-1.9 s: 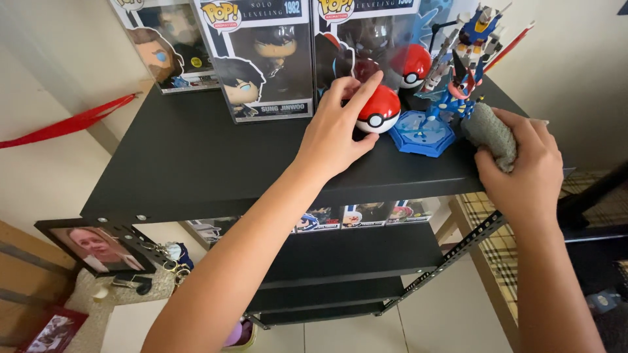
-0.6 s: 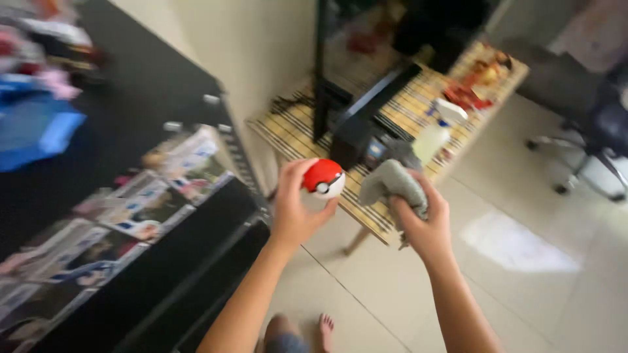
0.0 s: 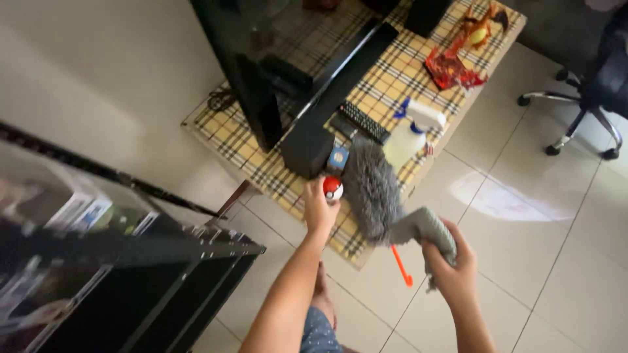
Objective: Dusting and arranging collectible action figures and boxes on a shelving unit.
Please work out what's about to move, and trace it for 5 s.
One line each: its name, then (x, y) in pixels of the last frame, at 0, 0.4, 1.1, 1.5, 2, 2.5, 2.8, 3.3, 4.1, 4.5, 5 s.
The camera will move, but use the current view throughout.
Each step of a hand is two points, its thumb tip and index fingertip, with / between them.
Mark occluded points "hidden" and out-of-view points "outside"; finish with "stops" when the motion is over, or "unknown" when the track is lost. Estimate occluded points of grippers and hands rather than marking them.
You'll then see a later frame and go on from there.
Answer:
red and white Poké Ball: (333, 189) (328, 183) (324, 192) (327, 202) (346, 143) (330, 128) stops
grey-green cleaning cloth: (426, 233) (403, 199) (374, 175) (381, 179) (385, 174) (386, 172) (385, 177) (360, 149) (339, 165) (351, 195) (291, 186)
small blue Funko keychain box: (338, 159) (338, 159) (338, 159) (338, 159) (338, 159) (320, 146) (322, 152) (330, 157) (314, 191) (290, 199) (256, 238)
left hand: (338, 199)/(325, 176) (334, 195)/(316, 166) (340, 186)/(306, 170) (322, 189)/(301, 183) (358, 151)/(341, 128) (324, 152)/(309, 142) (314, 149)/(311, 148) (357, 164)/(318, 134) (295, 184)/(313, 159) (270, 197)/(279, 174) (206, 276)/(220, 215)
right hand: (427, 241)/(429, 222) (406, 205)/(408, 187) (379, 180)/(376, 164) (384, 183)/(379, 166) (389, 182)/(384, 165) (389, 178)/(384, 162) (389, 181)/(383, 165) (361, 141)/(345, 126) (367, 199)/(340, 174) (378, 216)/(346, 207) (295, 180)/(274, 183)

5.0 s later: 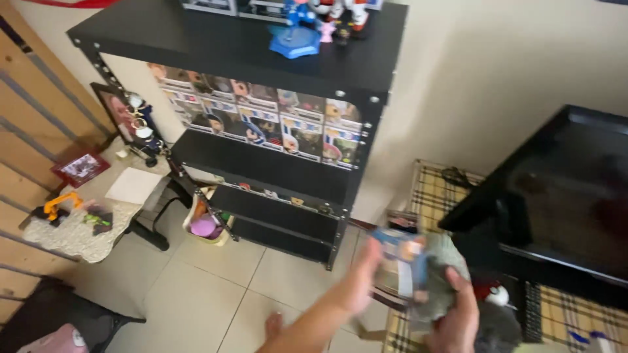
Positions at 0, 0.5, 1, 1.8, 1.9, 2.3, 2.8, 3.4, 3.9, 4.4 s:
grey-green cleaning cloth: (440, 275) (325, 221) (281, 192) (316, 90) (302, 83) (279, 78) (280, 78) (279, 80) (251, 182) (251, 195)
small blue Funko keychain box: (398, 263) (222, 45) outside outside outside outside outside outside hidden hidden
blue Greninja figure on hexagonal base: (297, 32) (297, 32) (297, 32) (297, 32) (304, 37) (278, 27) (269, 24) (232, 13) hidden hidden
left hand: (368, 238)/(402, 228) (210, 40)/(208, 15) (234, 2)/outside (275, 60)/(265, 1) (284, 68)/(277, 11) (270, 58)/outside (267, 54)/outside (228, 70)/(207, 30) (250, 182)/(265, 186) (238, 210)/(245, 211)
right hand: (450, 276)/(432, 257) (350, 210)/(338, 204) (300, 184)/(301, 176) (304, 67)/(331, 58) (289, 57)/(317, 51) (261, 52)/(287, 51) (262, 52)/(285, 55) (274, 55)/(288, 59) (234, 188)/(246, 170) (264, 176)/(267, 181)

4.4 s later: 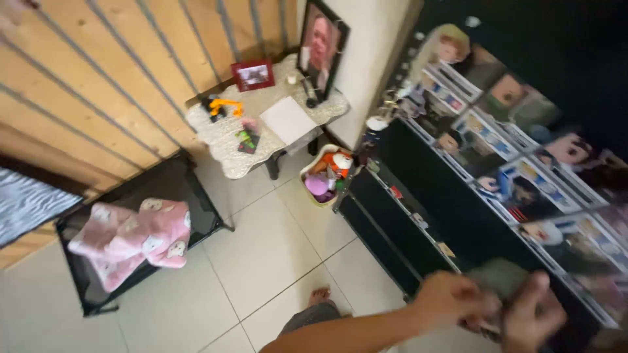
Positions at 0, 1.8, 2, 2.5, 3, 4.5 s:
right hand: (530, 276)/(520, 276) outside outside outside outside outside

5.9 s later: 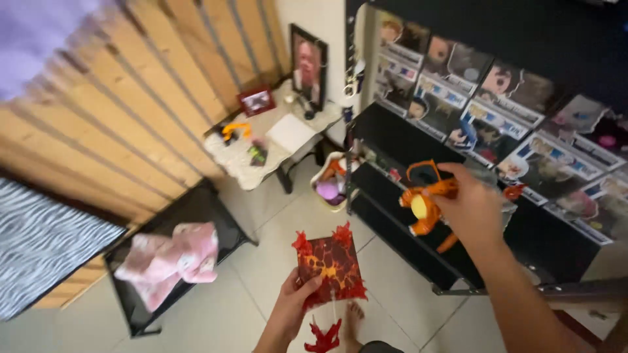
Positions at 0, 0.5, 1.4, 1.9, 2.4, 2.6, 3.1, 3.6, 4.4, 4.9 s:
grey-green cleaning cloth: (503, 204) (503, 204) (503, 204) (503, 204) (503, 204) (503, 204) (503, 204) (503, 204) (503, 204) (485, 193)
red lava display base with flames: (330, 267) (360, 165) outside outside outside outside outside outside (404, 119) (390, 175)
orange Charizard figure: (428, 203) (432, 142) (437, 140) stops
red star-shaped flame on clear arm: (323, 336) (334, 201) outside outside outside outside outside outside (302, 80) (322, 141)
small red fireball piece: hidden hidden hidden outside outside outside outside (593, 6) stops
left hand: (318, 274)/(317, 261) (347, 168)/(350, 167) outside outside outside outside (415, 15)/outside (453, 11)/outside (357, 94)/(368, 82) (371, 153)/(384, 151)
right hand: (428, 193)/(444, 165) (433, 141)/(446, 129) (496, 48)/(544, 26) outside outside outside outside outside (433, 131)/(456, 114) (463, 192)/(498, 191)

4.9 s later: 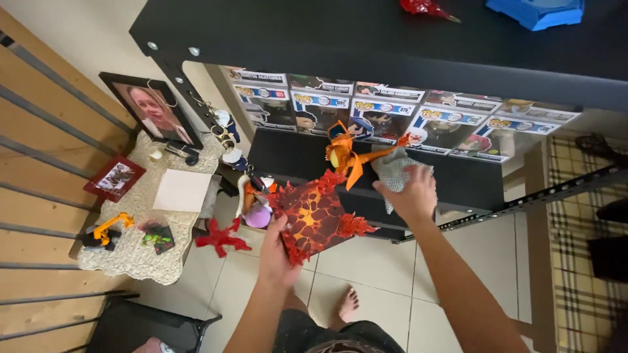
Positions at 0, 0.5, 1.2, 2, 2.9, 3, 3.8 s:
grey-green cleaning cloth: (397, 174) (450, 163) (313, 231) (287, 271) (379, 286) (363, 254) (377, 274)
red lava display base with flames: (312, 216) (306, 213) (313, 228) (286, 247) (295, 253) (303, 260) (307, 278)
red star-shaped flame on clear arm: (222, 237) (232, 224) (276, 229) (223, 299) (194, 287) (199, 289) (178, 302)
left hand: (282, 216)/(293, 201) (284, 216)/(290, 188) (300, 232)/(311, 211) (270, 252)/(294, 222) (253, 242)/(281, 225) (258, 245)/(288, 228) (260, 249)/(300, 238)
right hand: (381, 186)/(407, 169) (459, 169)/(473, 166) (309, 242)/(314, 222) (284, 276)/(281, 249) (377, 297)/(380, 271) (366, 302)/(352, 266) (344, 314)/(352, 277)

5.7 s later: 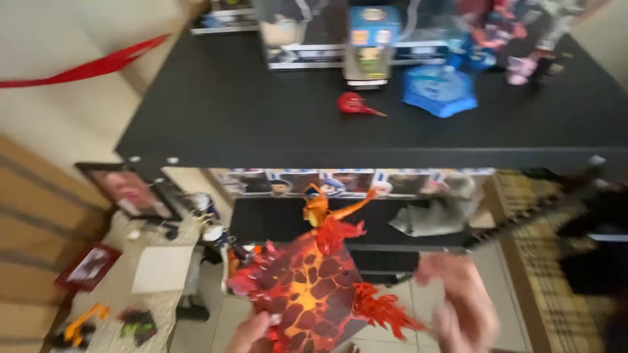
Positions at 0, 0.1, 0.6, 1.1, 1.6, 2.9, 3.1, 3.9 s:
red lava display base with flames: hidden hidden (229, 99) (191, 90) (191, 90) (202, 108) (200, 106) (191, 106)
red star-shaped flame on clear arm: hidden hidden (170, 164) (125, 136) (301, 38) (316, 63) (308, 59) (320, 49)
right hand: (429, 288)/(430, 258) (388, 312)/(403, 258) (269, 65)/(276, 42) (228, 142)/(196, 152) (279, 104)/(277, 91) (275, 112)/(281, 104) (274, 111)/(284, 104) (271, 103)/(276, 102)

